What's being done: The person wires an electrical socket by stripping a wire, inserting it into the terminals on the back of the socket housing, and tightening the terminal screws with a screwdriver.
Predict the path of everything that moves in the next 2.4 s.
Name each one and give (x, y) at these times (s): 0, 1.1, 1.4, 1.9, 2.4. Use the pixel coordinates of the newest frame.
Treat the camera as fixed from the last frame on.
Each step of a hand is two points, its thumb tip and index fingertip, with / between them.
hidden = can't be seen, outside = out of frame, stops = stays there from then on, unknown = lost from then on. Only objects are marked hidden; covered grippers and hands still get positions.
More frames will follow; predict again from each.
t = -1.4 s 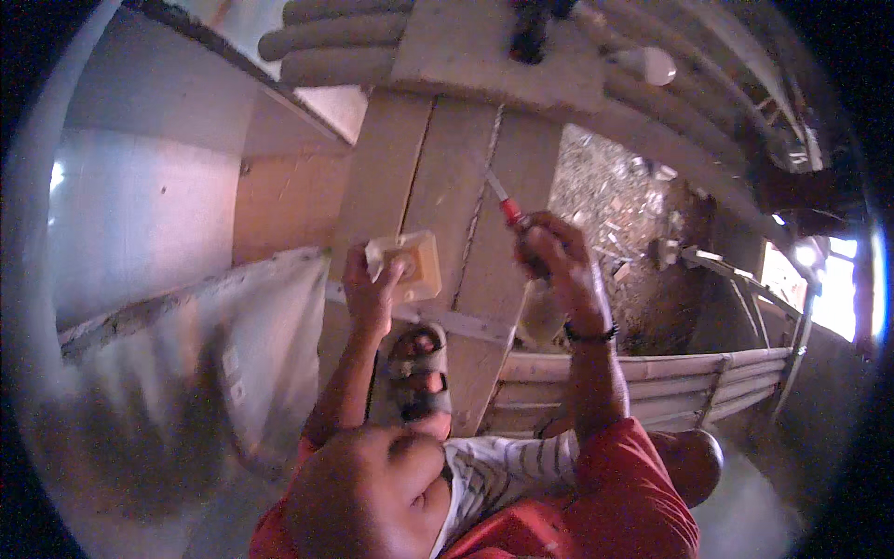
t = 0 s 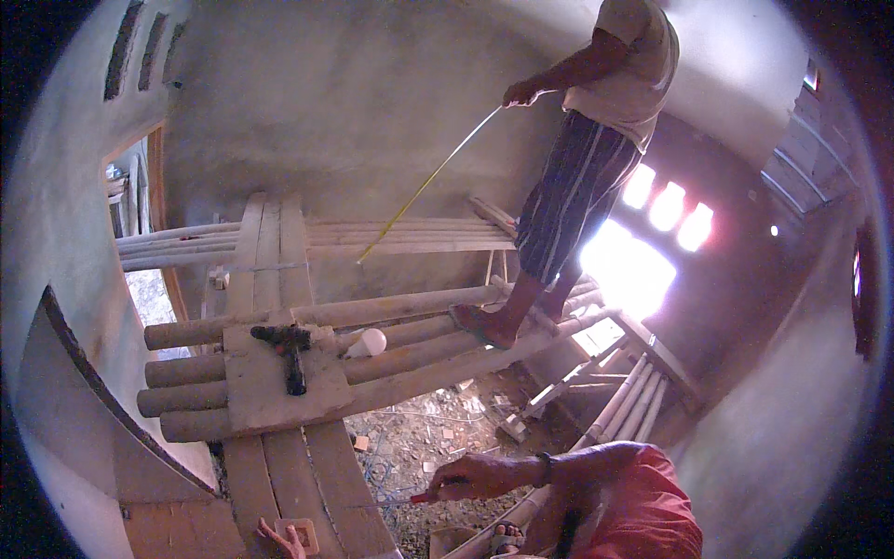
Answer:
square beige socket housing: (296, 537) hidden hidden (308, 481) hidden
red-handled screwdriver: (423, 498) (597, 450) (611, 453) (601, 446) (600, 446)
left hand: (283, 523)/(259, 514) (489, 268)/(478, 216) (374, 236)/(362, 211) (305, 229)/(301, 198) (315, 236)/(309, 206)
right hand: (438, 495)/(433, 491) (589, 464)/(588, 464) (601, 463)/(595, 464) (594, 458)/(586, 455) (592, 457)/(587, 454)

